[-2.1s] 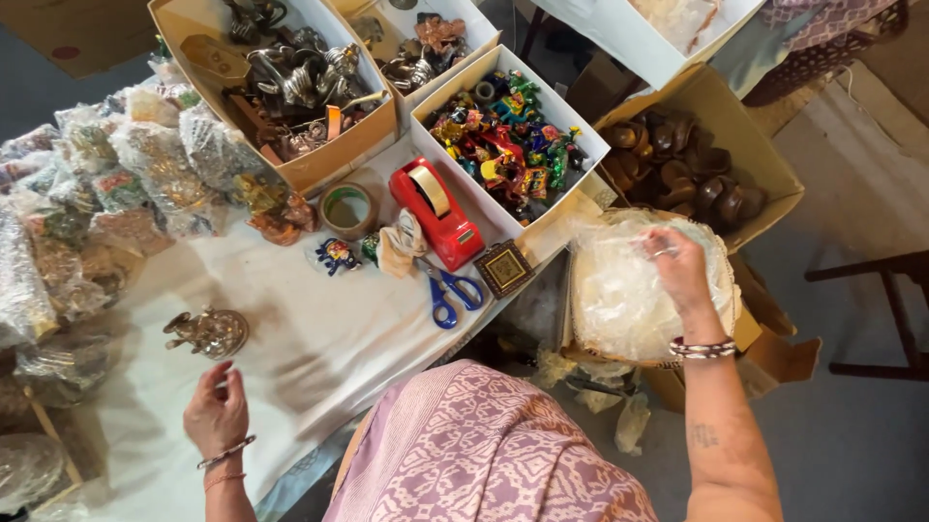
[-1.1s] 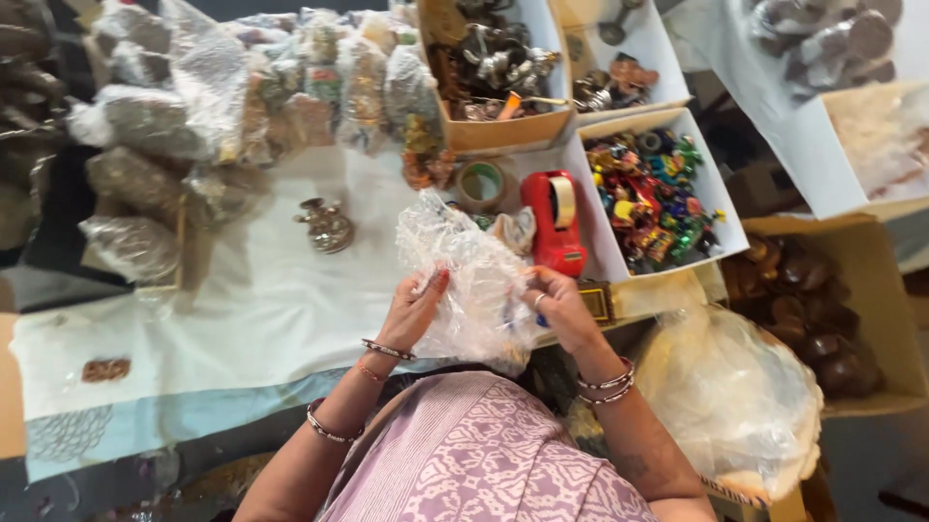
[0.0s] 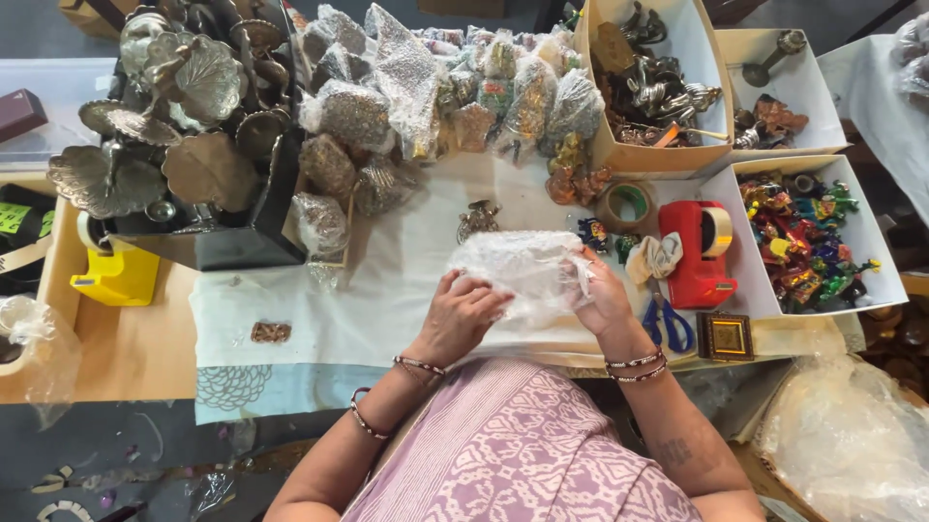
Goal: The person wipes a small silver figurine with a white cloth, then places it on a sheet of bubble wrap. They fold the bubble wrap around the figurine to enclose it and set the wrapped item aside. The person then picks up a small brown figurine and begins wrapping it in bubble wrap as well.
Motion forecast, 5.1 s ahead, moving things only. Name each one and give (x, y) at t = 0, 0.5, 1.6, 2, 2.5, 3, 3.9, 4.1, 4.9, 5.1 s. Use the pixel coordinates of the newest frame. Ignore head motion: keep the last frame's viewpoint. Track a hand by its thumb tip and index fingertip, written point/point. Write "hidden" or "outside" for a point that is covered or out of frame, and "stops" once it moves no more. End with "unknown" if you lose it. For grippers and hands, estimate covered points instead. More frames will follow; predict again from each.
clear bubble wrap sheet: (523, 276) (540, 283) (529, 305) (514, 284) (496, 306) (491, 293) (494, 276) (493, 275) (499, 282) (500, 280)
left hand: (502, 314)/(508, 288) (438, 311)/(445, 307) (482, 304)/(489, 257) (452, 260)/(459, 256) (434, 282)/(454, 279) (446, 274)/(460, 276) (439, 300)/(422, 273) (434, 312)/(428, 277) (481, 355)/(488, 338) (477, 352)/(478, 345)
right hand: (579, 254)/(575, 248) (620, 246)/(611, 237) (574, 257)/(556, 258) (574, 249)/(604, 224) (572, 254)/(571, 251) (513, 308)/(507, 331) (531, 293)/(534, 280) (507, 307)/(506, 275) (508, 315)/(522, 290) (502, 295)/(508, 268)

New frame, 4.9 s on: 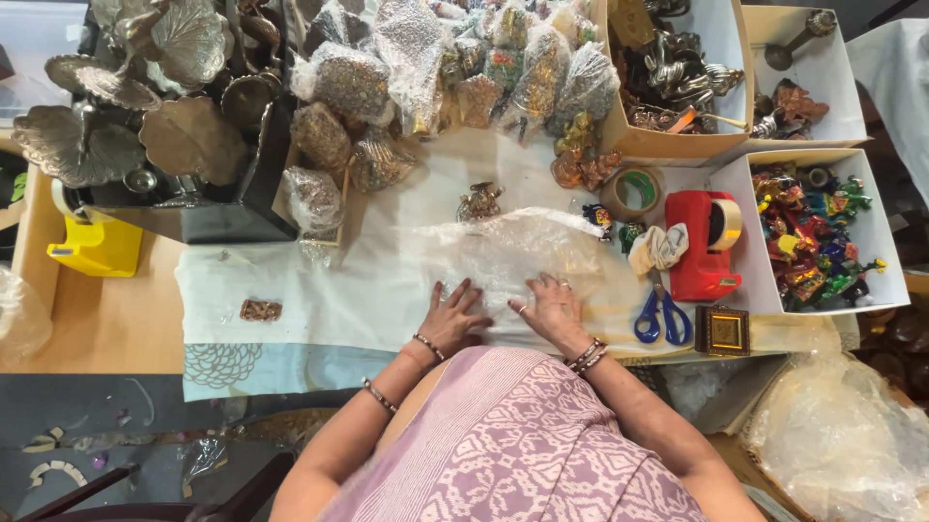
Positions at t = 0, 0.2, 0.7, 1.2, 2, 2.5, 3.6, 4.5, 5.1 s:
clear bubble wrap sheet: (504, 268) (504, 267) (498, 273) (500, 271) (496, 263) (495, 270) (486, 267) stops
left hand: (482, 344)/(489, 326) (477, 340)/(479, 333) (478, 290)/(473, 261) (492, 304)/(490, 268) (493, 301)/(488, 264) (490, 302)/(489, 263) (528, 278)/(536, 265) (548, 282)/(563, 252) (550, 285)/(563, 251)
right hand: (511, 303)/(527, 277) (507, 284)/(514, 255) (526, 281)/(533, 247) (524, 287)/(527, 250) (521, 283)/(524, 247) (506, 300)/(510, 263) (574, 299)/(584, 297) (575, 312)/(577, 310) (580, 279)/(569, 291)

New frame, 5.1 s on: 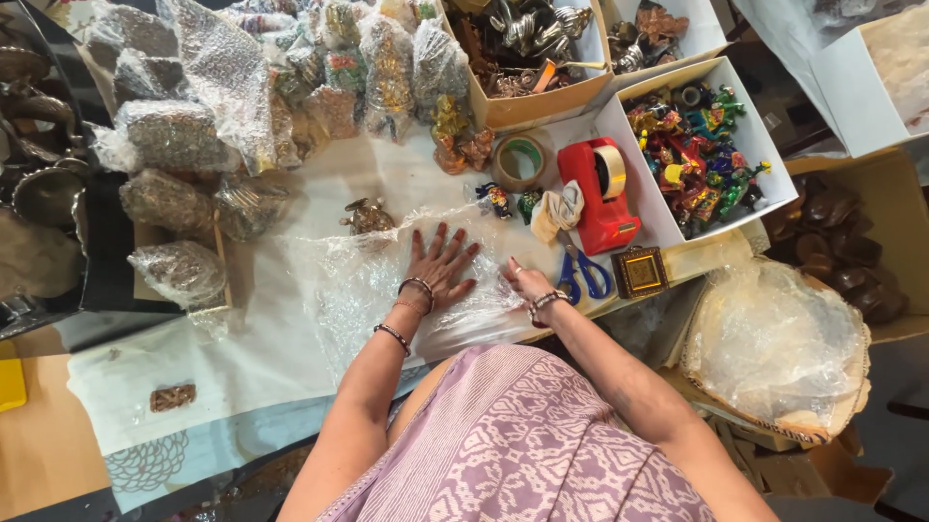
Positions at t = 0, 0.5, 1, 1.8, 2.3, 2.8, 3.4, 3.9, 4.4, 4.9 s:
clear bubble wrap sheet: (409, 284) (409, 289) (411, 289) (410, 300) (412, 302) (401, 306) (398, 309) (402, 301) (377, 311) (377, 311)
small silver figurine: (369, 218) (369, 218) (369, 218) (369, 218) (369, 218) (369, 218) (369, 218) (369, 218) (364, 233) (425, 228)
left hand: (474, 283)/(478, 245) (473, 282)/(476, 243) (475, 282)/(476, 243) (357, 297)/(339, 270) (395, 314)/(382, 278) (373, 312)/(360, 273) stops
right hand: (506, 265)/(501, 277) (496, 264)/(495, 267) (515, 265)/(522, 243) (482, 311)/(477, 269) (455, 303)/(450, 268) (459, 303)/(455, 268) (458, 294)/(452, 263) (458, 221)/(480, 221) (359, 245)/(349, 223) (427, 230)/(440, 210)

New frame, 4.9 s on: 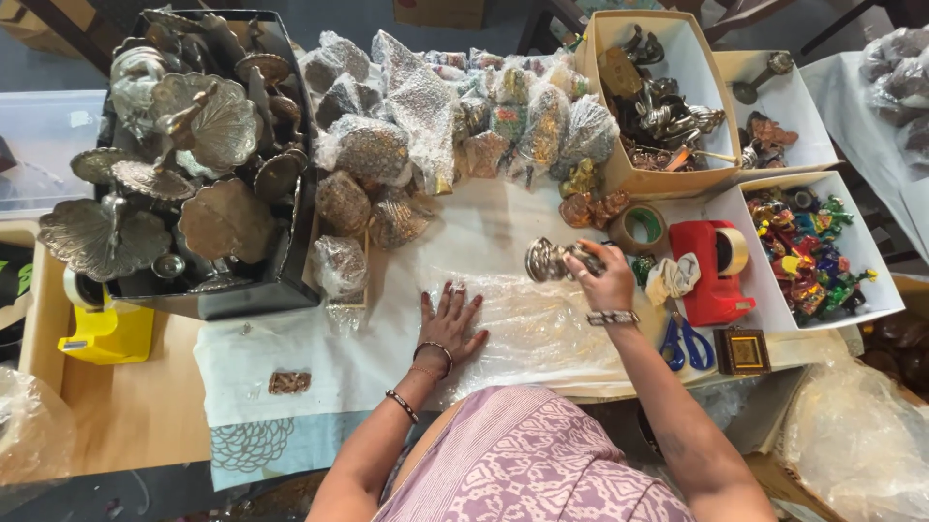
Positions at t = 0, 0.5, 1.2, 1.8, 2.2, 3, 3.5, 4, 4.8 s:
small silver figurine: (559, 261) (568, 316) (563, 320) (570, 325) (569, 326) (540, 297) (526, 295) (505, 297) (527, 282)
left hand: (485, 333)/(478, 295) (486, 329)/(479, 294) (506, 283)/(514, 253) (497, 335)/(498, 297) stops
right hand: (566, 262)/(578, 246) (565, 327)/(566, 305) (559, 325)/(567, 296) (568, 345)/(569, 310) (578, 329)/(577, 300) (536, 314)/(533, 284) (513, 317)/(523, 276) (504, 325)/(507, 274) (519, 302)/(542, 284)

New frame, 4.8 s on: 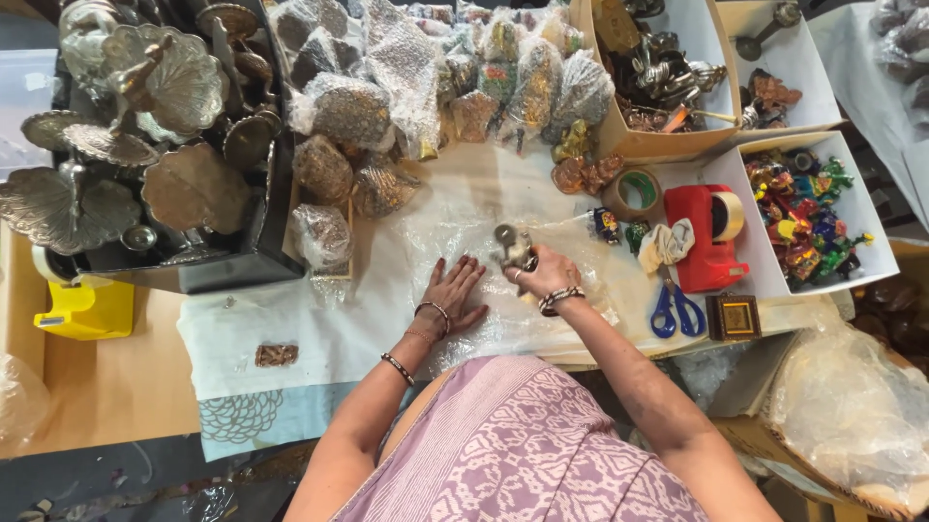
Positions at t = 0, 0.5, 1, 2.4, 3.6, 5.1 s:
clear bubble wrap sheet: (504, 286) (504, 286) (504, 286) (505, 285) (517, 291) (533, 269)
small silver figurine: (515, 254) (512, 279) stops
left hand: (484, 308)/(480, 266) (485, 307)/(481, 264) (486, 309)/(483, 267) (446, 294)/(434, 276) (465, 298)/(455, 276) (560, 288)/(552, 271)
right hand: (507, 274)/(531, 255) (505, 278)/(538, 260) (506, 272)/(536, 260) (570, 275)/(567, 269) (587, 278)/(576, 272) (565, 299)/(555, 293)

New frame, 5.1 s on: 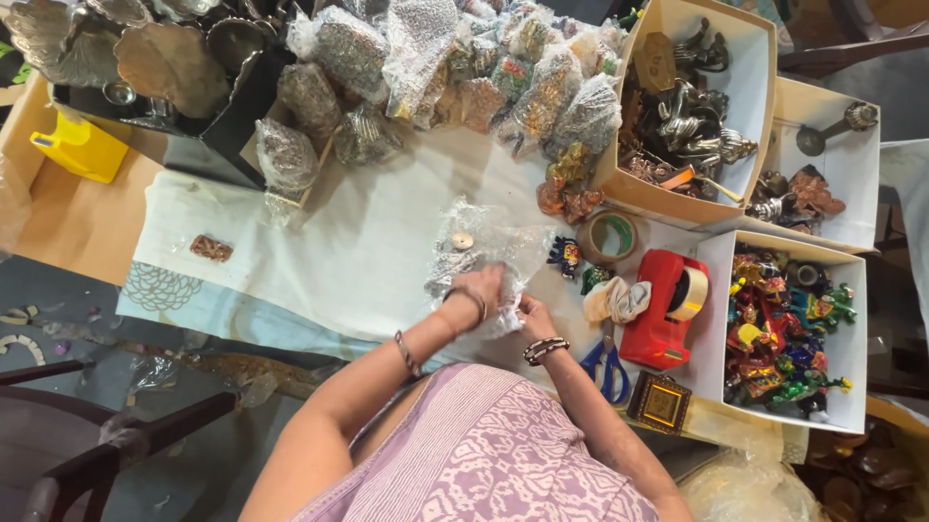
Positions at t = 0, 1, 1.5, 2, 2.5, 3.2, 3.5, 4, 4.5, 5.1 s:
clear bubble wrap sheet: (486, 265) (473, 269) (477, 253) (467, 247) (458, 257) (451, 259) (432, 248) (420, 248) (408, 254) (432, 254)
small silver figurine: (460, 260) (460, 260) (459, 259) (458, 258) (457, 258) (450, 251) (452, 251) (445, 248) (440, 250) (439, 282)
left hand: (495, 291)/(497, 272) (444, 249)/(426, 211) (467, 277)/(468, 238) (451, 257)/(466, 227) (449, 261)/(432, 231) (428, 262)/(427, 261) (391, 239)/(403, 239) (382, 236)/(390, 235) (343, 241)/(339, 232) (443, 299)/(439, 271)
right hand: (508, 308)/(502, 299) (512, 294)/(513, 279) (486, 269)/(483, 251) (473, 260)/(473, 241) (481, 270)/(486, 244) (488, 268)/(492, 245) (449, 267)/(448, 244) (426, 266)/(431, 242) (420, 265)/(431, 251) (457, 262)/(461, 260)

